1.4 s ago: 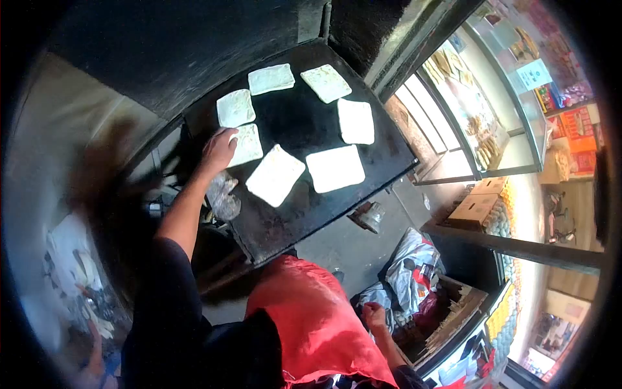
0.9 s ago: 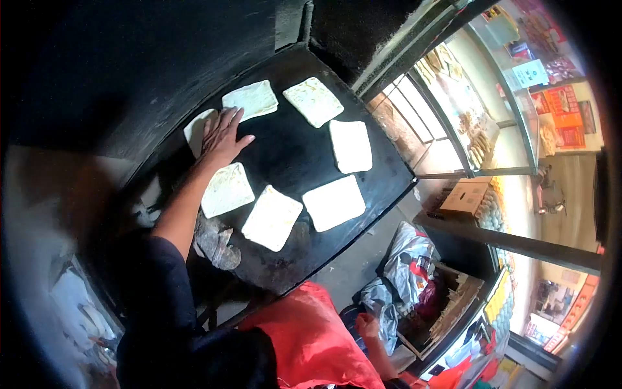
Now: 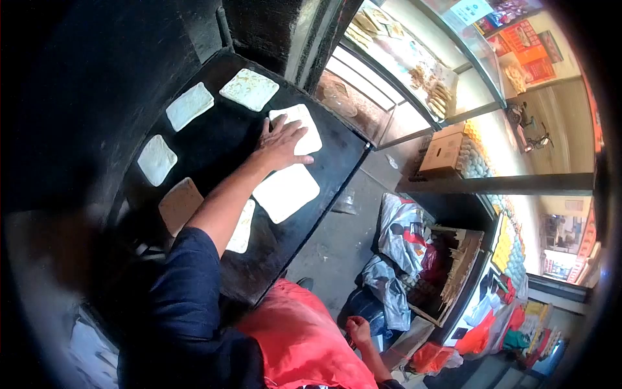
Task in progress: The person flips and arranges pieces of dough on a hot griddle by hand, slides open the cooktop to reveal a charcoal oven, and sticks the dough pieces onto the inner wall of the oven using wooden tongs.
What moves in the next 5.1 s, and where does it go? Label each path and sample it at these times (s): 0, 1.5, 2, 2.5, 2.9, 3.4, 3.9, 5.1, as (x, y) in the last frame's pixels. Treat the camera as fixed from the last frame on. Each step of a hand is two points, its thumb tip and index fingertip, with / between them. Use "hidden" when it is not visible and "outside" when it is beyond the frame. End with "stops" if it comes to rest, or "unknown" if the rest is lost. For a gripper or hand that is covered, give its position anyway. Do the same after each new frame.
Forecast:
wooden tongs: hidden outside outside outside outside (334, 367) (334, 356) outside
left hand: (306, 160)/(304, 126) (254, 383)/(254, 383) (193, 388)/(186, 388) outside outside (240, 388)/(239, 386) outside/(284, 385) outside
right hand: (350, 321)/(349, 319) (349, 333)/(348, 335) (299, 372)/(302, 369) outside/(272, 385) outside/(277, 388) (336, 378)/(340, 372) (339, 368)/(344, 365) outside

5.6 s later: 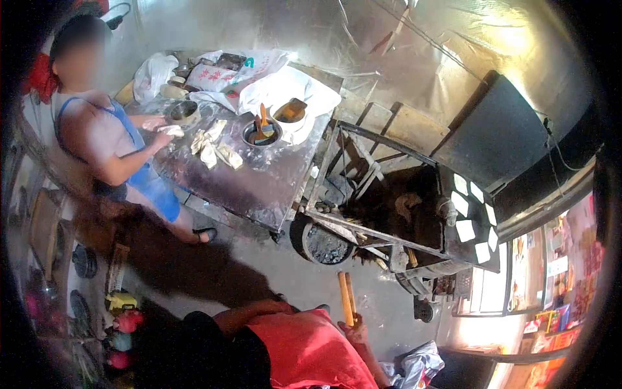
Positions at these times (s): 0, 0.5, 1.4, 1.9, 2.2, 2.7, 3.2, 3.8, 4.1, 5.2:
wooden tongs: (347, 299) (364, 247) (342, 296) (345, 291) (369, 319) (356, 326) (350, 320) (350, 306) (350, 318) (347, 318)
left hand: (287, 308)/(287, 311) (260, 308)/(256, 311) (268, 282)/(265, 277) (296, 312)/(295, 315) (245, 316)/(251, 316) (270, 295)/(269, 294) (244, 301)/(240, 306) (264, 290)/(263, 290) (254, 300)/(250, 304) (253, 298)/(251, 300)
right hand: (337, 325)/(352, 315) (361, 277)/(375, 262) (332, 320)/(340, 318) (329, 316)/(339, 310) (356, 335)/(360, 337) (346, 341)/(350, 346) (343, 336)/(347, 340) (340, 328)/(347, 329) (339, 337)/(345, 339) (343, 333)/(345, 339)

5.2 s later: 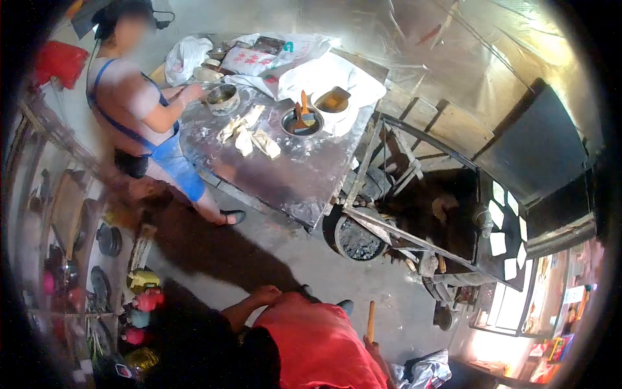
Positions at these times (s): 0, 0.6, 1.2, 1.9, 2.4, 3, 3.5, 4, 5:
wooden tongs: (370, 322) (373, 320) (371, 346) (404, 355) (427, 362) (422, 359) (431, 336) (425, 360) (504, 295)
left hand: (279, 292)/(277, 293) (279, 293)/(278, 294) (301, 286)/(299, 286) (327, 307)/(322, 308) (392, 315)/(387, 312) (388, 298)/(383, 296) (380, 278)/(376, 279) (391, 313)/(387, 310) (500, 247)/(496, 248)
right hand: (364, 336)/(365, 343) (364, 338)/(367, 340) (361, 360)/(363, 363) (399, 366)/(397, 370) (421, 373)/(418, 377) (417, 368)/(411, 374) (428, 347)/(423, 353) (420, 371)/(416, 375) (502, 300)/(495, 302)

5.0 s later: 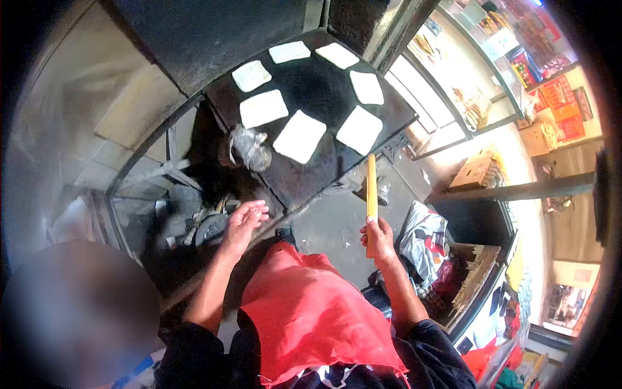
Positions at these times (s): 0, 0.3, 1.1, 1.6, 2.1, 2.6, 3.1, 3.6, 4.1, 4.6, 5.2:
wooden tongs: (371, 199) (365, 172) (251, 65) (287, 60) (262, 94) (321, 75) (377, 115) (371, 153) (378, 270) (408, 191) (351, 64)
layered rectangular dough piece: (252, 76) (252, 76) (237, 65) (221, 75) (235, 65) (257, 73) (257, 79) stops
squarish white dough piece: (290, 52) (290, 52) (290, 52) (283, 57) (300, 57) (310, 66) (299, 58) stops
left hand: (259, 210)/(264, 204) (234, 121)/(240, 122) (231, 57)/(233, 64) (215, 60)/(216, 70) (268, 50)/(273, 38) (251, 99)/(255, 74) (270, 124)/(280, 99) (303, 194)/(304, 170) (250, 313)/(248, 317) (268, 306)/(269, 307) (247, 286)/(248, 281)
right hand: (370, 219)/(367, 219) (359, 196)/(360, 200) (266, 72)/(267, 82) (293, 68)/(305, 66) (266, 106)/(280, 104) (322, 90)/(337, 86) (371, 137)/(391, 134) (366, 179)/(383, 174) (376, 290)/(374, 292) (407, 221)/(413, 218) (353, 75)/(368, 76)

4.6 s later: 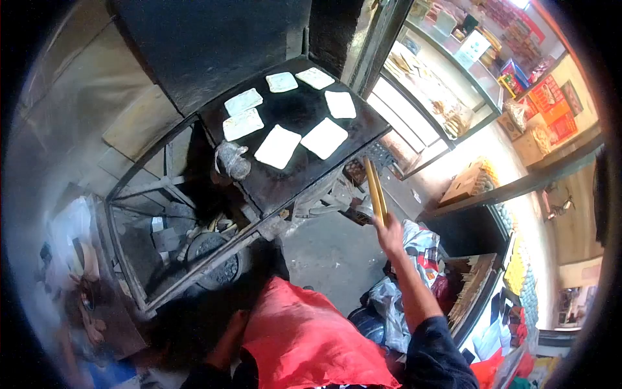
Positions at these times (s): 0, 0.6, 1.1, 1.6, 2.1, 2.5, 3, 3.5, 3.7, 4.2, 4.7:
wooden tongs: (375, 190) (322, 83) (262, 119) (288, 212) (282, 258) (254, 323) (275, 357) (217, 378) (197, 385) (231, 345) (259, 354)
left hand: (248, 314)/(250, 316) (228, 292)/(230, 288) (230, 257)/(232, 258) (249, 301)/(248, 299) (280, 344)/(280, 332) (216, 362)/(215, 359) (199, 377)/(201, 376) (216, 380)/(217, 376) outside/(222, 386) (237, 384)/(235, 380) outside/(236, 387)
right hand: (376, 218)/(384, 217) (323, 92)/(337, 92) (280, 134)/(286, 117) (307, 244)/(319, 219) (286, 310)/(305, 289) (267, 348)/(279, 338) (272, 362)/(279, 361) (234, 385)/(225, 372) outside/(207, 386) (245, 365)/(246, 354) (309, 369)/(310, 365)

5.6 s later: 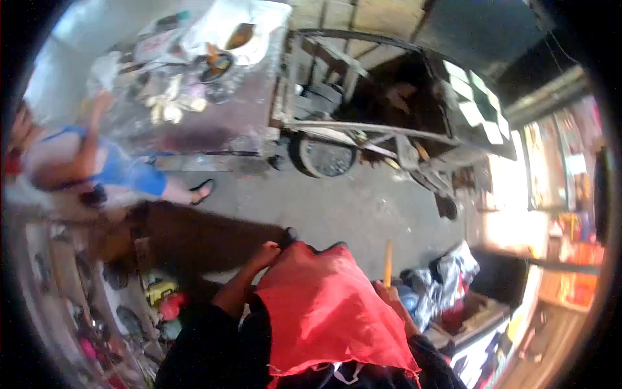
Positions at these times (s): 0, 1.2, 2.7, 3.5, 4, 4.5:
wooden tongs: (388, 265) (350, 248) (342, 242) (355, 248) (392, 251) (440, 264)
left hand: (280, 251)/(278, 251) (266, 233)/(264, 230) (256, 248)/(253, 248) (261, 249)/(257, 249) (286, 245)/(284, 247) (385, 197)/(383, 202)
right hand: (369, 293)/(376, 289) (345, 267)/(351, 273) (338, 260)/(347, 270) (352, 266)/(355, 274) (389, 271)/(387, 277) (437, 277)/(435, 284)

